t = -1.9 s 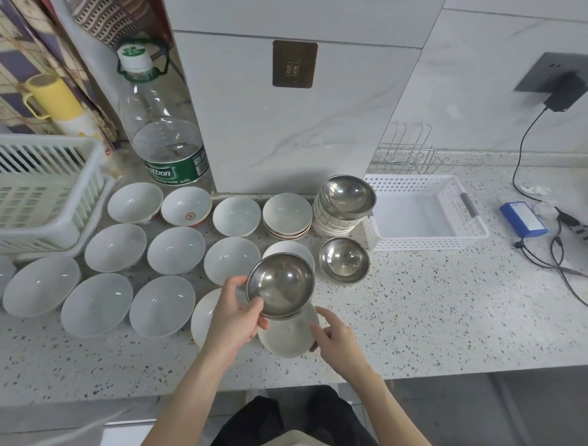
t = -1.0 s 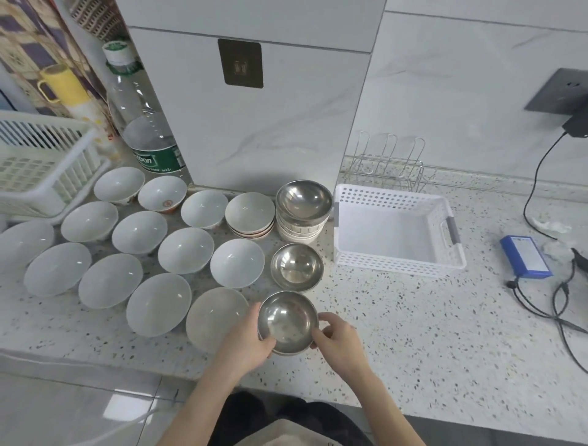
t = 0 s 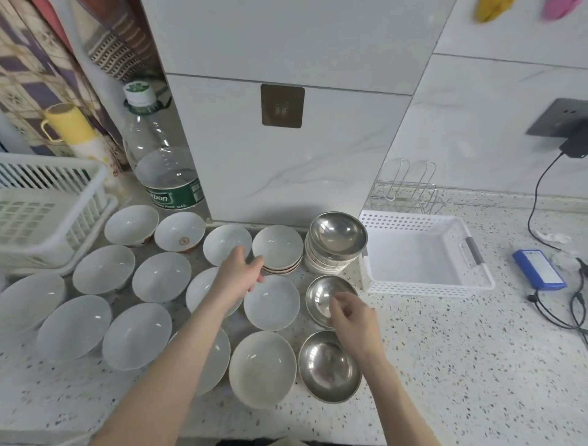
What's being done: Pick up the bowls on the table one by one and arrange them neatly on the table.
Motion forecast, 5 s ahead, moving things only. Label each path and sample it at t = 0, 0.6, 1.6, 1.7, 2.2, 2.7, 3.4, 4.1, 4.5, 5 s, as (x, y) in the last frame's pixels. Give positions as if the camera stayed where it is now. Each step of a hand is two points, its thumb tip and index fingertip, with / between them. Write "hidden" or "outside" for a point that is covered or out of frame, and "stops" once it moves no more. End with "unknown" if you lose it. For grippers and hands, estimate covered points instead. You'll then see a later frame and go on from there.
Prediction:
white bowl with red emblem outside: (277, 246) (276, 246) (254, 236) (245, 236) (227, 238) (215, 248) (269, 274) (310, 310) (320, 315) (376, 340)
shallow white bowl with red emblem inside: hidden hidden (280, 251) (280, 251) (278, 248) (272, 250) (349, 316) (385, 315) stops
left hand: (260, 257)/(247, 250) (261, 256)/(264, 248) (233, 251)/(241, 229) (226, 253)/(232, 232) (216, 257)/(220, 244) (207, 271)/(212, 257) (261, 303)/(261, 282) (310, 342)/(303, 313) (313, 347)/(308, 316) (350, 360)/(356, 317)
right hand: (331, 300)/(325, 302) (310, 306)/(305, 309) (298, 272)/(297, 272) (295, 263)/(292, 274) (294, 271)/(294, 269) (293, 267)/(283, 263) (379, 335)/(368, 340) (412, 339)/(397, 328) (410, 333)/(396, 322) (429, 331)/(417, 341)

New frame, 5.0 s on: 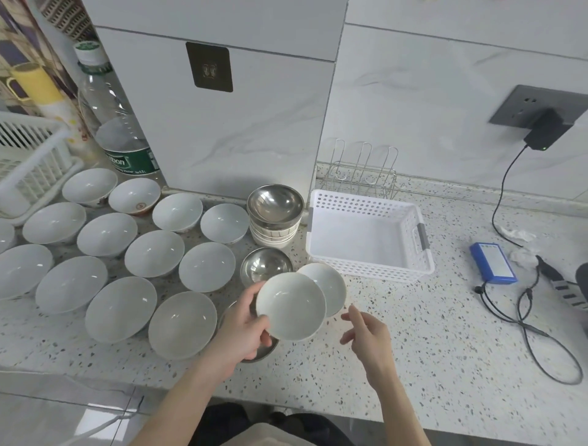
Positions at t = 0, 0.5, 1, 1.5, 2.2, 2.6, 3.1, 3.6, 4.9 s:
white bowl with red emblem outside: (290, 306) (318, 349) (314, 351) (312, 351) stops
small steel bowl: (275, 206) (275, 206) (275, 206) (275, 206) (275, 206) (274, 206) (223, 191) (196, 207) (312, 271)
cream bowl: hidden hidden hidden hidden hidden hidden (277, 210) (279, 206) (385, 297)
left hand: (262, 322)/(271, 281) (302, 361)/(299, 315) (310, 388)/(295, 312) (306, 388)/(295, 317) (253, 232)/(237, 223) (259, 215)/(257, 201) (209, 207)/(215, 200) (183, 228)/(188, 215) (293, 298)/(285, 273)
right hand: (350, 305)/(340, 315) (348, 366)/(331, 346) (341, 366)/(324, 349) (339, 364)/(323, 348) (335, 271)/(326, 269) (322, 252)/(315, 249) (291, 220)/(303, 222) (295, 227)/(296, 216) (402, 321)/(396, 297)

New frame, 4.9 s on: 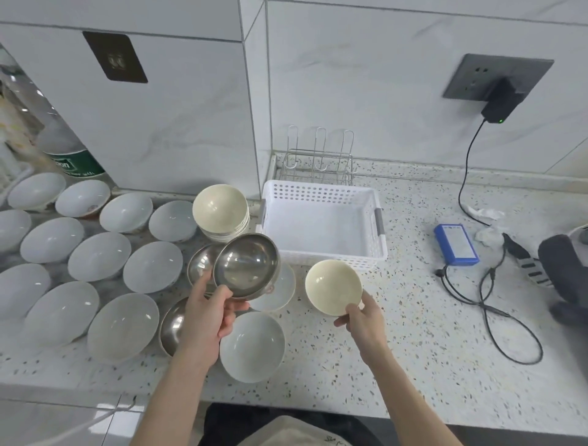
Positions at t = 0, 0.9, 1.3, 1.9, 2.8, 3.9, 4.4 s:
small steel bowl: (246, 266) (288, 307) (325, 344) (324, 350) (321, 345) stops
cream bowl with striped outside: (220, 208) (220, 208) (220, 208) (220, 208) (220, 208) (223, 210) (176, 216)
left hand: (229, 295)/(225, 269) (263, 315)/(261, 284) (304, 346)/(300, 314) (301, 354)/(289, 308) (226, 266)/(234, 272) (204, 219)/(208, 202) (159, 238)/(164, 222)
right hand: (351, 310)/(349, 285) (345, 294)/(343, 287) (353, 344)/(345, 336) (352, 351)/(348, 336) (341, 294)/(343, 282) (256, 260)/(251, 252) (242, 228)/(254, 222)

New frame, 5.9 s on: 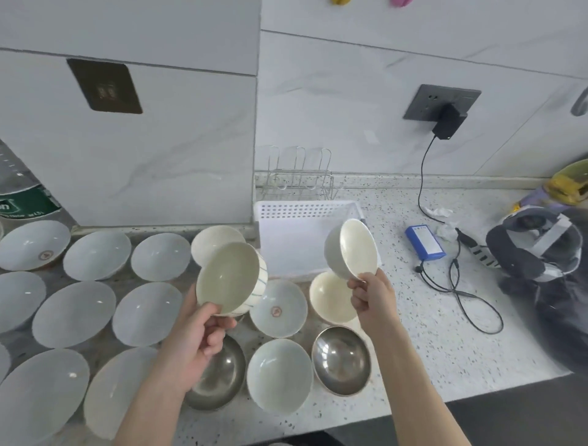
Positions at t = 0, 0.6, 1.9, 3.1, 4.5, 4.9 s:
cream bowl with striped outside: (231, 280) (313, 297) (341, 318) (411, 358) (408, 352) (406, 351)
small ivory bowl: (352, 249) (397, 293) (387, 293) stops
left hand: (220, 305)/(221, 279) (302, 323)/(298, 295) (326, 346)/(320, 311) (416, 382)/(375, 326) (409, 384)/(376, 321) (408, 383)/(370, 320)
right hand: (359, 279)/(358, 272) (414, 317)/(410, 290) (409, 302)/(413, 294) (425, 362)/(416, 358) (421, 356)/(403, 345) (417, 354)/(404, 348)

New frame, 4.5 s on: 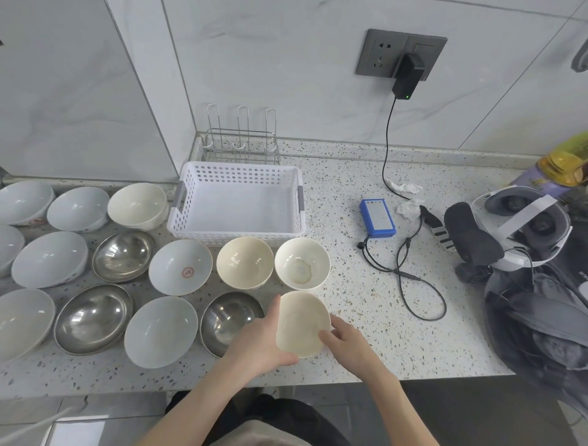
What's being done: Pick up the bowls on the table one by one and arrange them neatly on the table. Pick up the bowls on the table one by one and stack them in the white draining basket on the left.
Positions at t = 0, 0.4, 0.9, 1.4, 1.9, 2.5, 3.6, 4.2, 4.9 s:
left hand: (298, 357)/(282, 291) (297, 356)/(277, 289) (211, 285)/(210, 287) outside outside outside outside outside outside
right hand: (322, 331)/(308, 318) (320, 329)/(313, 322) (306, 273)/(310, 260) outside outside outside outside outside outside

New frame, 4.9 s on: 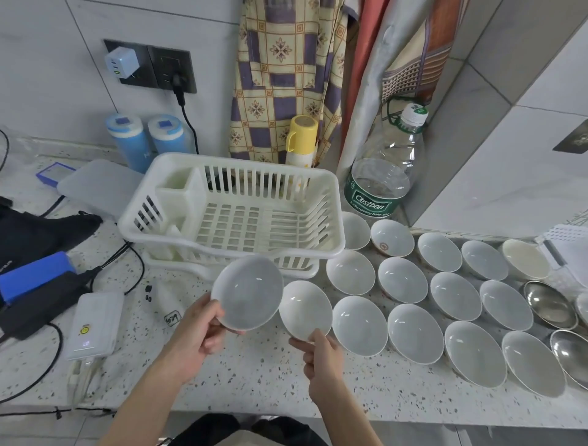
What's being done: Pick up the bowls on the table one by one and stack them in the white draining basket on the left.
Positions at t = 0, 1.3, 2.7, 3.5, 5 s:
small grey-white bowl: (247, 292) (184, 173) (218, 187) (221, 193) (206, 184)
small white bowl: (306, 310) (245, 192) (222, 212) (223, 218) hidden
left hand: (223, 314)/(236, 296) (168, 189)/(176, 183) (198, 195)/(209, 191) (207, 202)/(204, 189) (208, 190)/(210, 192)
right hand: (309, 343)/(305, 337) (258, 206)/(257, 206) (243, 193)/(239, 191) (248, 202)/(246, 199) (260, 216)/(259, 209)

